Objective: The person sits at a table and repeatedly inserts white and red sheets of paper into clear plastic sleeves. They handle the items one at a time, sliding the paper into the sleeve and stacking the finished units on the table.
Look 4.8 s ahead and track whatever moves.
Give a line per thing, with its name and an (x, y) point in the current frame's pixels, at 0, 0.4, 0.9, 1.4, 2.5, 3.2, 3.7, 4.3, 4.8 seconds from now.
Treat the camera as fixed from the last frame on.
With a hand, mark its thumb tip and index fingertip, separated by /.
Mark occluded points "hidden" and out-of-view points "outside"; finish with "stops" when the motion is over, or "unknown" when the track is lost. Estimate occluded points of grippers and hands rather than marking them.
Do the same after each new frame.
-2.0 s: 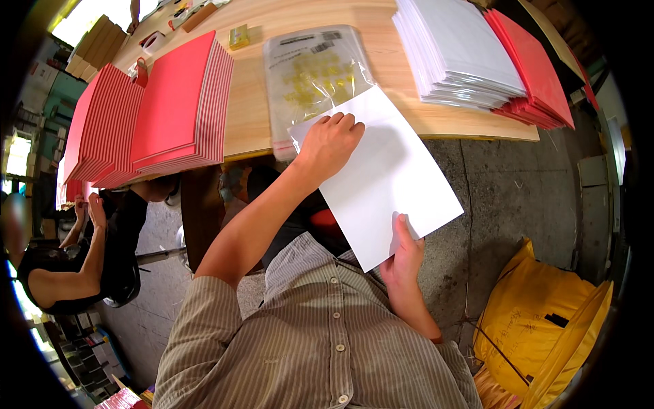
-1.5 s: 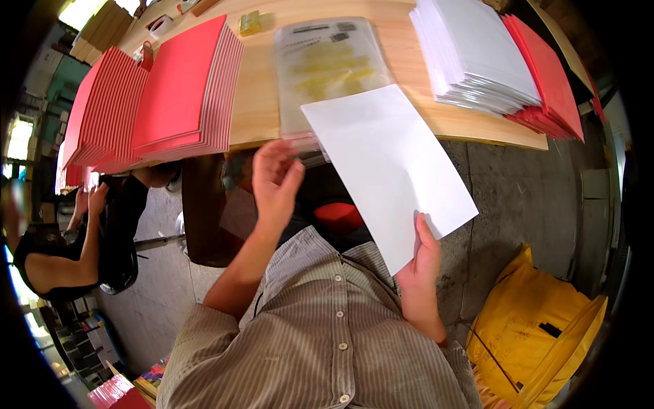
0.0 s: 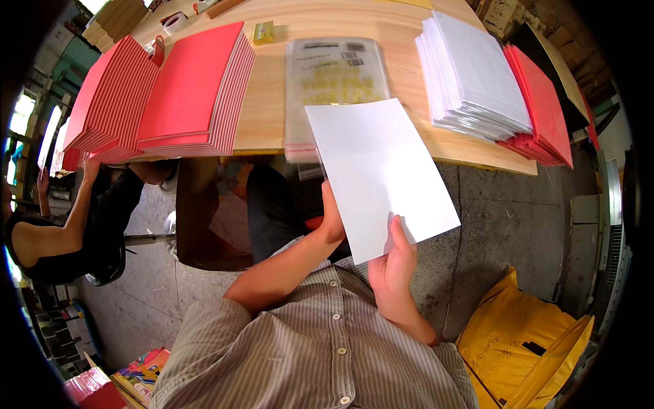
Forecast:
white paper sheet: (381, 174) (375, 164) (372, 160) (370, 132) (372, 118) (347, 113) stops
clear plastic sleeve: (368, 148) (373, 156) (372, 160) (371, 136) (373, 126) (349, 121) stops
left hand: (355, 174)/(367, 167) (357, 196)/(368, 186) (359, 202)/(368, 196) (365, 193)/(368, 183) (370, 199)/(374, 205) (340, 179)/(352, 184) (391, 196)/(394, 187) (398, 175)/(402, 174) (389, 193)/(399, 189)
right hand: (399, 216)/(394, 204) (398, 207)/(395, 195) (398, 215)/(393, 206) (392, 187)/(385, 178) (393, 166)/(389, 158) (384, 172)/(382, 162) (408, 174)/(406, 168) (413, 169)/(405, 169) (412, 161)/(407, 163)

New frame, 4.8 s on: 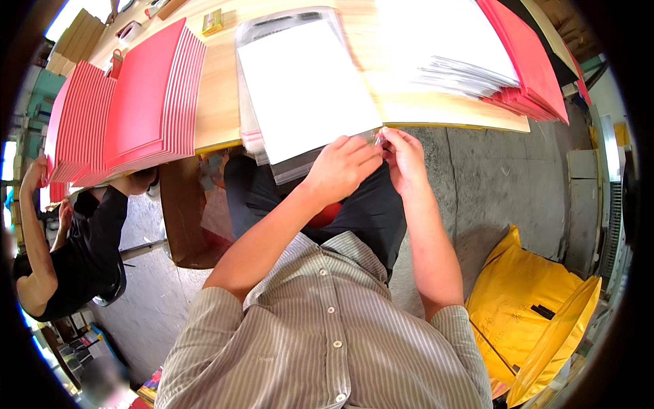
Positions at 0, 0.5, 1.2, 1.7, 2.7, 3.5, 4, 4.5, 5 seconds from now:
white paper sheet: (308, 89) (309, 87) (314, 83) (310, 87) (307, 90) (302, 91) (294, 90) (296, 86) (298, 83)
clear plastic sleeve: (310, 97) (312, 94) (316, 89) (313, 93) (307, 90) (302, 91) (294, 90) (296, 86) (298, 83)
thin adhesive backing strip: (378, 141) (226, 211) hidden hidden hidden hidden hidden hidden hidden
left hand: (364, 168)/(373, 163) (214, 233)/(214, 233) (203, 230)/(178, 216) (292, 188)/(286, 163) (280, 154)/(276, 152) (279, 152)/(273, 156) (288, 164)/(283, 153) (306, 152)/(315, 131) (278, 153)/(281, 141)
right hand: (386, 130)/(382, 133) (399, 127)/(393, 127) (406, 126)/(400, 126) (399, 124)/(395, 128) (375, 118)/(377, 118) (369, 108)/(380, 111) (373, 120)/(367, 109) (358, 137)/(349, 117) (374, 141)/(370, 128)

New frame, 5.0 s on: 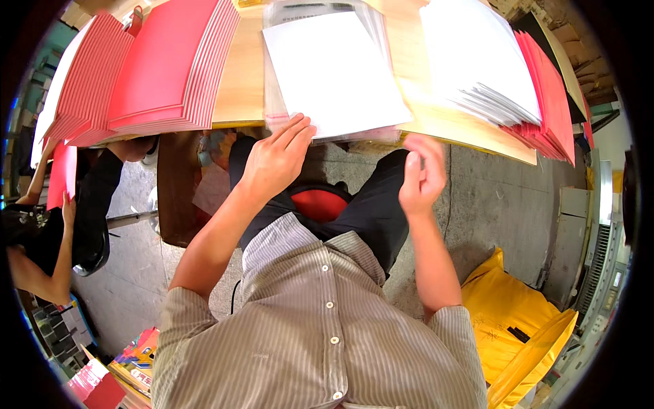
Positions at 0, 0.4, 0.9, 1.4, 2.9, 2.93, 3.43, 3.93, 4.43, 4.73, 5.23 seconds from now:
white paper sheet: (335, 75) (339, 66) (471, 21) (492, 45) stops
clear plastic sleeve: (335, 75) (339, 66) (471, 21) (492, 45) stops
stack of printed plastic sleeves: (273, 82) (273, 82) (273, 82) (273, 82) (331, 42) (332, 40) (331, 43) (332, 40) (334, 28) (335, 13) (339, 20)
left hand: (303, 141)/(309, 130) (303, 128)/(308, 116) (299, 116)/(299, 98) (299, 118)/(299, 98) (316, 118)/(316, 75) (316, 121)/(318, 78) (309, 122)/(312, 80) (304, 95)/(311, 80) (310, 72)/(311, 73) (293, 47)/(303, 44) (293, 59)/(301, 56)
right hand: (404, 148)/(402, 134) (370, 106)/(365, 105) (501, 82)/(498, 83) (522, 90)/(515, 95) (373, 90)/(384, 68) (372, 92)/(383, 68) unknown

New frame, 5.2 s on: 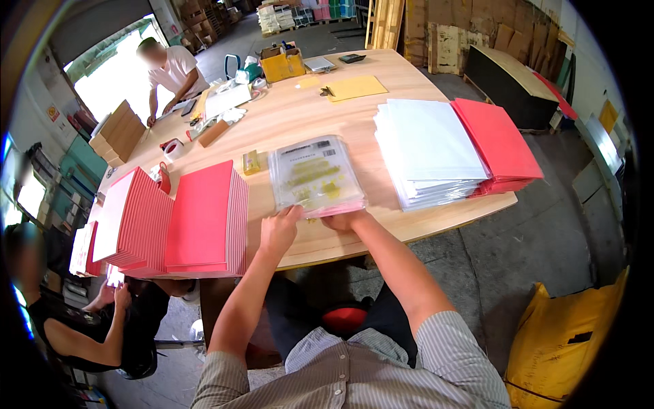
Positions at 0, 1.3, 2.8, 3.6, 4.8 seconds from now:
left hand: (292, 217)/(296, 213) (318, 252)/(302, 220) (216, 266)/(211, 248) (212, 260)/(211, 249) (201, 265)/(202, 256)
right hand: (317, 210)/(310, 196) (340, 232)/(349, 202) (348, 227)/(349, 197) (351, 225)/(352, 198) (356, 232)/(403, 192)

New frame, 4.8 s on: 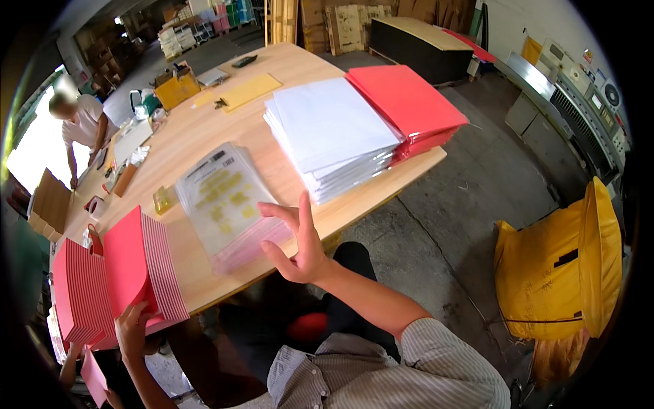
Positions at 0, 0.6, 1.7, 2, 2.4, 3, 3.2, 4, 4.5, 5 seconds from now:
red paper sheet: (125, 261) (128, 266) (129, 261) (129, 257) (128, 261) (98, 237) (102, 217) (248, 215) (253, 210) (256, 211)
left hand: (147, 316)/(144, 306) (148, 308)/(143, 300) (147, 304)/(141, 289) (144, 302)/(138, 288) (142, 301)/(137, 287) (83, 277)/(78, 276) (74, 266)/(74, 265) (196, 237)/(194, 228) (209, 249)/(206, 239) (220, 250)/(215, 242)
right hand: (266, 245)/(301, 188) (280, 235)/(281, 200) (279, 233)/(277, 200) (279, 238)/(278, 205) (277, 234)/(275, 205) (275, 224)/(272, 192) (244, 217)/(240, 174) (296, 204)/(290, 177) (301, 202)/(296, 176) (306, 206)/(300, 182)

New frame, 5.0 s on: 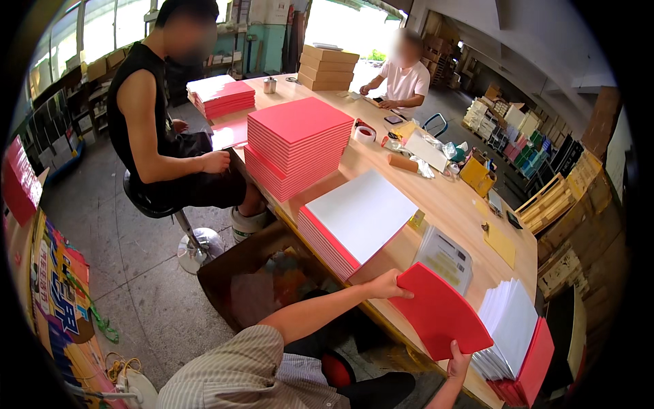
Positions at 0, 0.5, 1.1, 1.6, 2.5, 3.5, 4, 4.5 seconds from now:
stack of printed plastic sleeves: (441, 264) (441, 264) (441, 264) (441, 264) (441, 264) (441, 264) (443, 291) (444, 294)
red paper sheet: (439, 310) (393, 359) (370, 376) (366, 375) (381, 377) (388, 389) (393, 382) (394, 388)
left hand: (413, 297)/(416, 291) (371, 333)/(377, 324) (349, 351)/(354, 347) (342, 350)/(347, 346) (369, 350)/(372, 346) (417, 299)/(418, 293) (416, 309)/(416, 296) (411, 315)/(419, 299)
right hand: (452, 343)/(465, 330) (405, 390)/(415, 382) (380, 404)/(393, 395) (375, 406)/(386, 396) outside/(394, 407) outside outside outside

